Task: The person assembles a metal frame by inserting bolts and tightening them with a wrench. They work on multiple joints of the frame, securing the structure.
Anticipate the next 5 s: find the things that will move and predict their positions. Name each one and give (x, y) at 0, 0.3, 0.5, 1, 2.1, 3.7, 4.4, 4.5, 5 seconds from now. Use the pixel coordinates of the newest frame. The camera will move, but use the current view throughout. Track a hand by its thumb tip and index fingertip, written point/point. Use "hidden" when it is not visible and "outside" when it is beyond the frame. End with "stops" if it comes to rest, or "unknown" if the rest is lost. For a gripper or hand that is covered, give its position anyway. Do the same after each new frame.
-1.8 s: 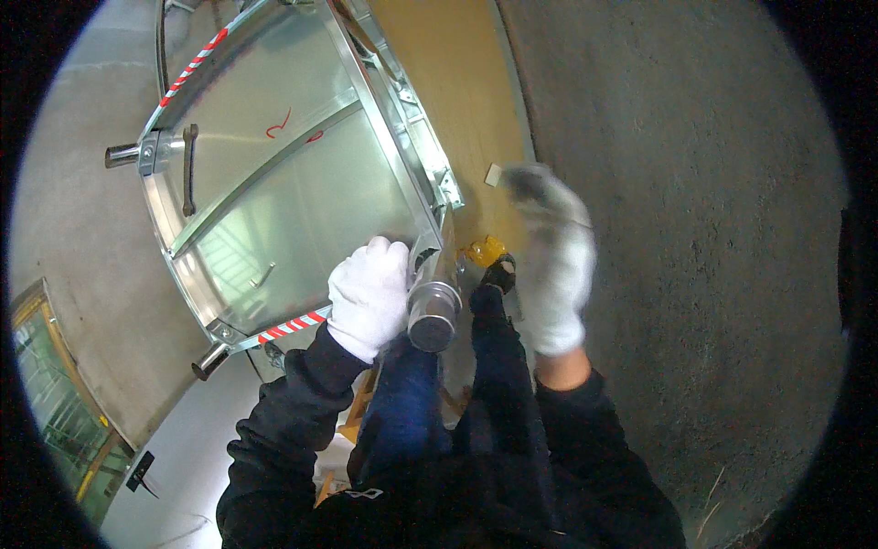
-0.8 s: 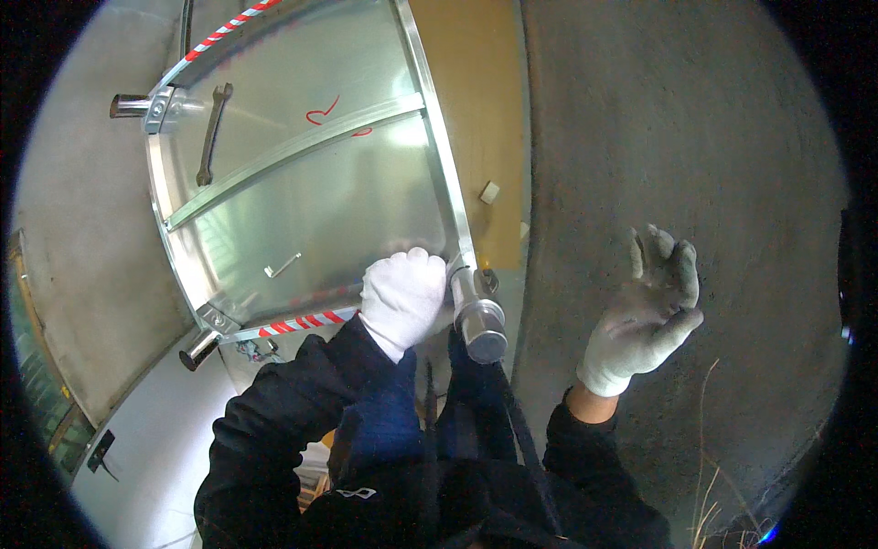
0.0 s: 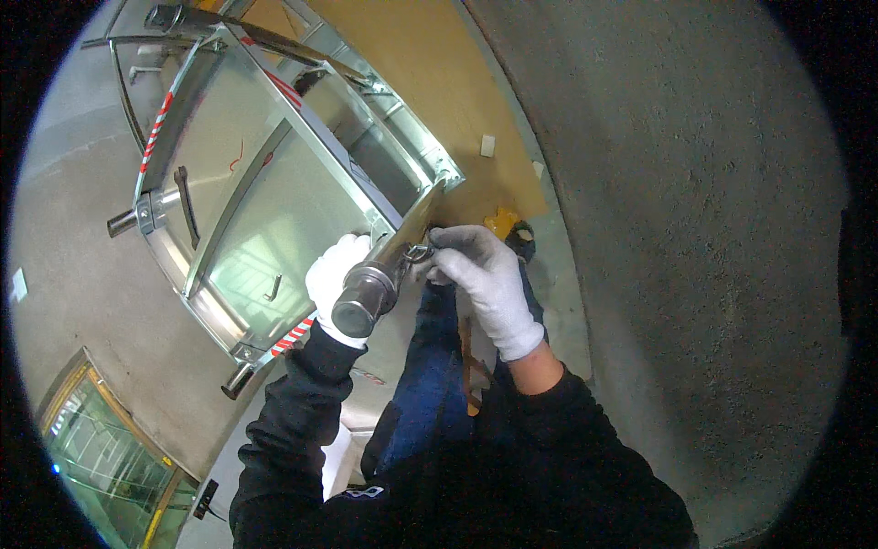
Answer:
left hand: (391, 268)/(372, 249) (384, 268)/(373, 249) (384, 267)/(373, 246) (380, 271)/(368, 250) (383, 273)/(367, 251) (403, 266)/(396, 255) (388, 257)/(388, 242) stops
right hand: (443, 252)/(438, 238) (425, 256)/(423, 240) (420, 257)/(417, 243) (424, 259)/(419, 246) (432, 259)/(423, 242) (467, 258)/(478, 250) (453, 248)/(460, 240) (448, 253)/(454, 243) (440, 258)/(440, 242)

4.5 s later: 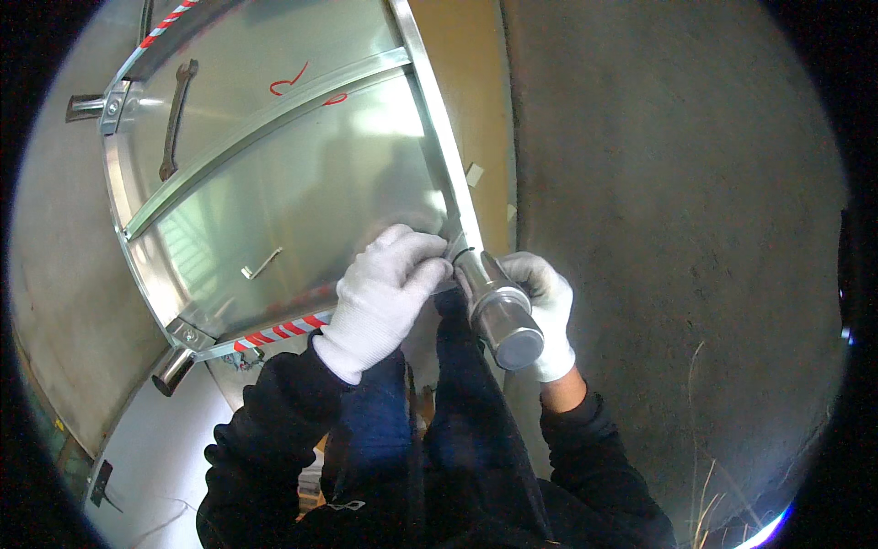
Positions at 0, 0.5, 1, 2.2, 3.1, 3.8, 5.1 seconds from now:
left hand: (434, 268)/(435, 253) (431, 265)/(424, 251) (405, 254)/(400, 246) (415, 240)/(407, 248) (395, 302)/(393, 277) (420, 288)/(412, 286) (451, 292)/(424, 290)
right hand: (488, 280)/(497, 272) (481, 283)/(485, 268) (463, 285)/(473, 274) (468, 287)/(472, 277) (465, 272)/(452, 284) (493, 280)/(494, 272) (463, 303)/(494, 285)

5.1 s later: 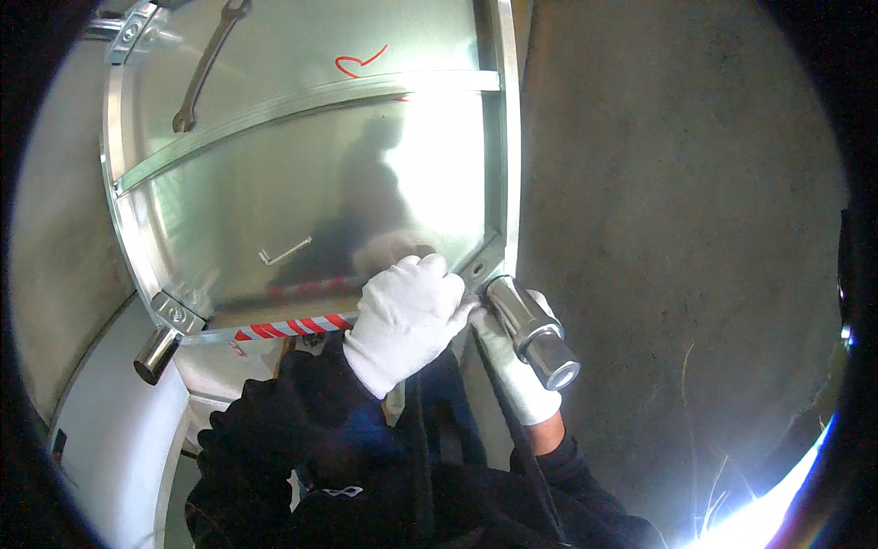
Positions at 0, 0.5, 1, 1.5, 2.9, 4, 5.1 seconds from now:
left hand: (467, 306)/(442, 300) (472, 313)/(455, 308) (473, 308)/(452, 306) (464, 275)/(457, 259) (434, 292)/(417, 254) (431, 287)/(409, 247) (446, 267)/(424, 247)
right hand: (473, 316)/(500, 303) (483, 321)/(513, 299) (510, 316)/(511, 309) (504, 283)/(489, 290) (482, 286)/(466, 292) (476, 299)/(471, 295) (477, 299)/(480, 288)

